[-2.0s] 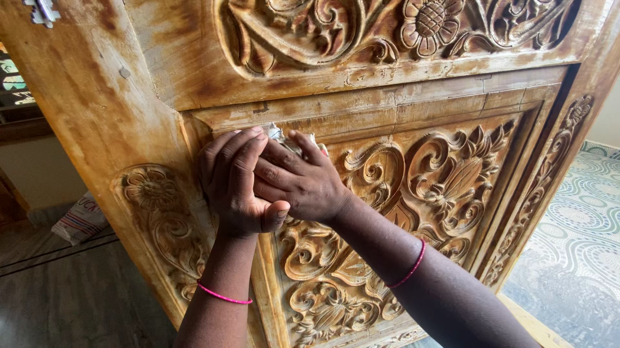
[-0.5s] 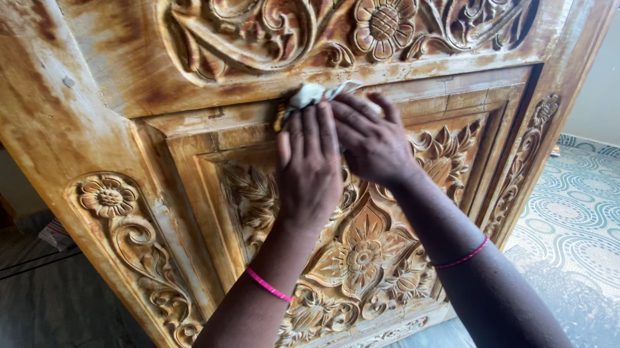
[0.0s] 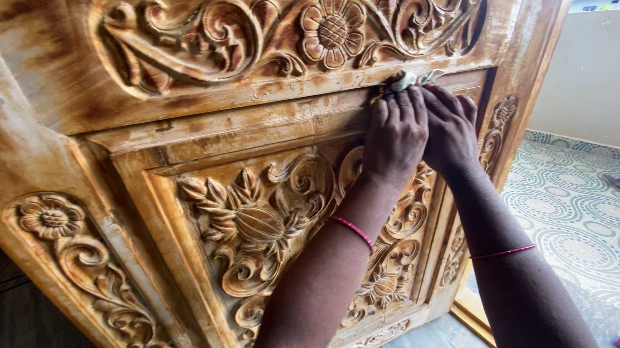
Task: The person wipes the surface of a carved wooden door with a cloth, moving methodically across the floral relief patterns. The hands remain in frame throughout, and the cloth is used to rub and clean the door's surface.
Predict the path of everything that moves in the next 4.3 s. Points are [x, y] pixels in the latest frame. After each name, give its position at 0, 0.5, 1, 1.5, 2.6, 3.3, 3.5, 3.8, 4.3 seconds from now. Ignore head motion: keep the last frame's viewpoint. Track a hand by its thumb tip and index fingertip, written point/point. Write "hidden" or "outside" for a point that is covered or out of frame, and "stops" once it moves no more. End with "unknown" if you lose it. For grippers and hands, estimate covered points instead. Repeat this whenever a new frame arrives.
stained white cloth: [407, 83] [480, 72] [412, 81] [257, 102] [189, 126] [230, 158] [165, 180] [183, 174] [378, 125]
left hand: [416, 109]/[409, 82] [482, 95]/[481, 71] [413, 102]/[410, 91] [246, 136]/[240, 108] [226, 162]/[206, 127] [242, 184]/[236, 157] [188, 210]/[169, 188] [238, 206]/[206, 182] [382, 148]/[388, 126]
right hand: [411, 124]/[411, 95] [461, 110]/[472, 81] [405, 106]/[411, 91] [260, 147]/[249, 118] [241, 165]/[216, 138] [264, 193]/[245, 171] [217, 213]/[192, 198] [235, 202]/[214, 189] [404, 148]/[394, 131]

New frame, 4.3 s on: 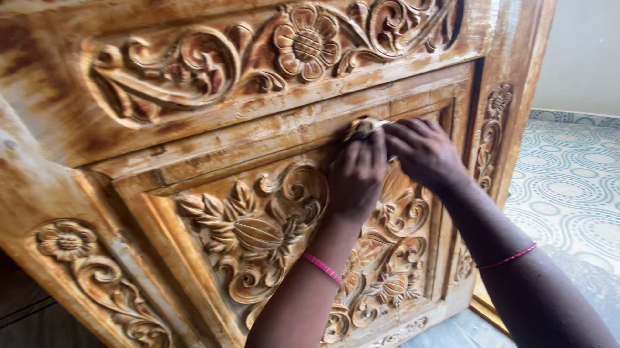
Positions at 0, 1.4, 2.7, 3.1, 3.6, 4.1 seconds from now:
stained white cloth: [367, 130] [419, 278] [234, 297] [256, 345] [189, 212] [173, 272]
left hand: [373, 150]/[375, 129] [430, 290]/[426, 282] [229, 323]/[232, 309] outside [194, 244]/[187, 235] [167, 293]/[153, 284]
right hand: [395, 148]/[383, 134] [416, 301]/[421, 295] [240, 325]/[238, 309] outside [206, 251]/[188, 224] [205, 282]/[194, 211]

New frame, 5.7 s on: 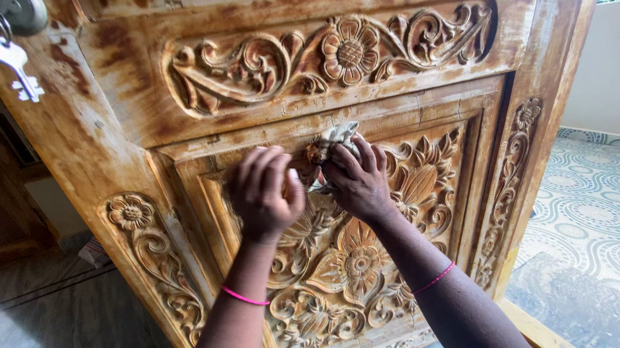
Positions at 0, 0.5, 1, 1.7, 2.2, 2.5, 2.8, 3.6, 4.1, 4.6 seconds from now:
stained white cloth: [333, 145] [459, 121] [432, 130] [347, 174] [338, 226] [312, 179] [323, 175] [358, 199] [361, 197] [392, 174]
left hand: [288, 168]/[284, 152] [251, 170]/[236, 144] [250, 178]/[237, 145] [258, 187]/[229, 144] stops
right hand: [329, 183]/[323, 165] [452, 136]/[459, 119] [430, 153]/[426, 138] [345, 200]/[347, 170] [336, 246]/[344, 221] [325, 206]/[313, 187] [329, 206]/[315, 190] [353, 228]/[352, 205] [343, 225]/[356, 208] [389, 194]/[388, 173]

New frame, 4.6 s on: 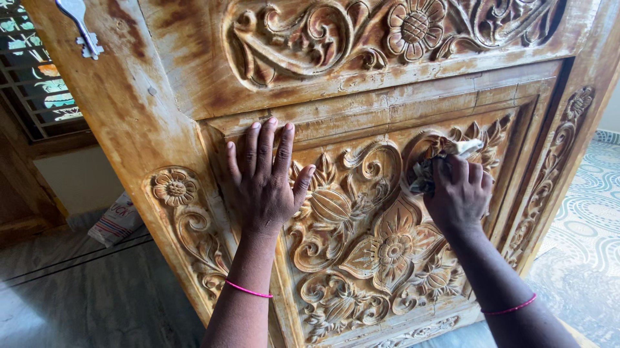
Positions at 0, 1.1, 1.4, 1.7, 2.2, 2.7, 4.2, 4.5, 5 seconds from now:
stained white cloth: [441, 160] [374, 148] [367, 163] [350, 153] [406, 150] [461, 136] [421, 182] [342, 154] [390, 210]
right hand: [435, 182]/[437, 159] [382, 181]/[377, 155] [365, 191]/[350, 173] [358, 185]/[346, 154] [393, 179]/[403, 149] [450, 161]/[453, 139] [410, 203]/[415, 192] [338, 200]/[338, 163] [379, 235]/[381, 218]

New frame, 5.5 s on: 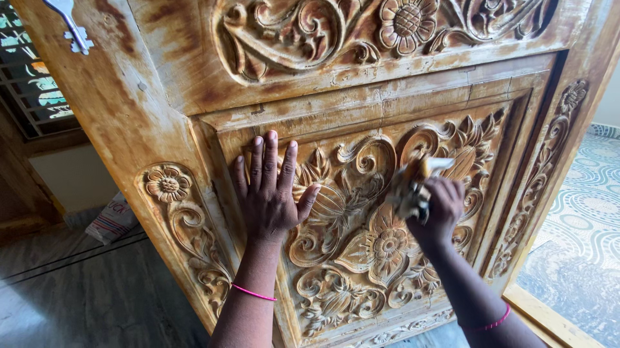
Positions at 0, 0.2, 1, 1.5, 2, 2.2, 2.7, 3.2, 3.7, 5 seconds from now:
stained white cloth: [415, 186] [398, 179] [413, 179] [372, 225] [356, 266] [384, 273] [388, 292] [421, 265] [391, 295] [446, 217]
right hand: [407, 195]/[421, 186] [392, 204]/[396, 186] [393, 209]/[400, 188] [361, 249]/[366, 228] [348, 293]/[346, 281] [372, 298]/[376, 293] [384, 312]/[385, 301] [421, 288]/[423, 272] [381, 305]/[388, 293] [436, 237]/[450, 225]

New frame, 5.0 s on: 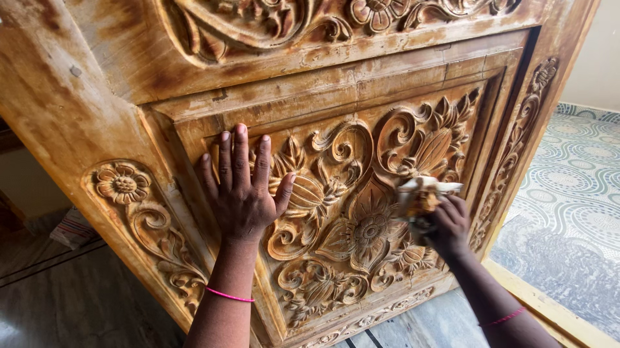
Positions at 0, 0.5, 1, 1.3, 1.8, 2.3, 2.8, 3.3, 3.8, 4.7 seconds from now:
stained white cloth: [423, 199] [408, 194] [429, 213] [430, 222] [399, 192] [356, 214] [386, 173] [358, 212] [334, 239] [335, 234]
right hand: [414, 220]/[427, 207] [406, 214]/[410, 202] [422, 229]/[429, 218] [418, 218]/[431, 208] [389, 194]/[398, 191] [353, 232]/[351, 225] [377, 193]/[370, 185] [347, 236]/[344, 225] [326, 267]/[320, 254] [321, 265]/[317, 251]

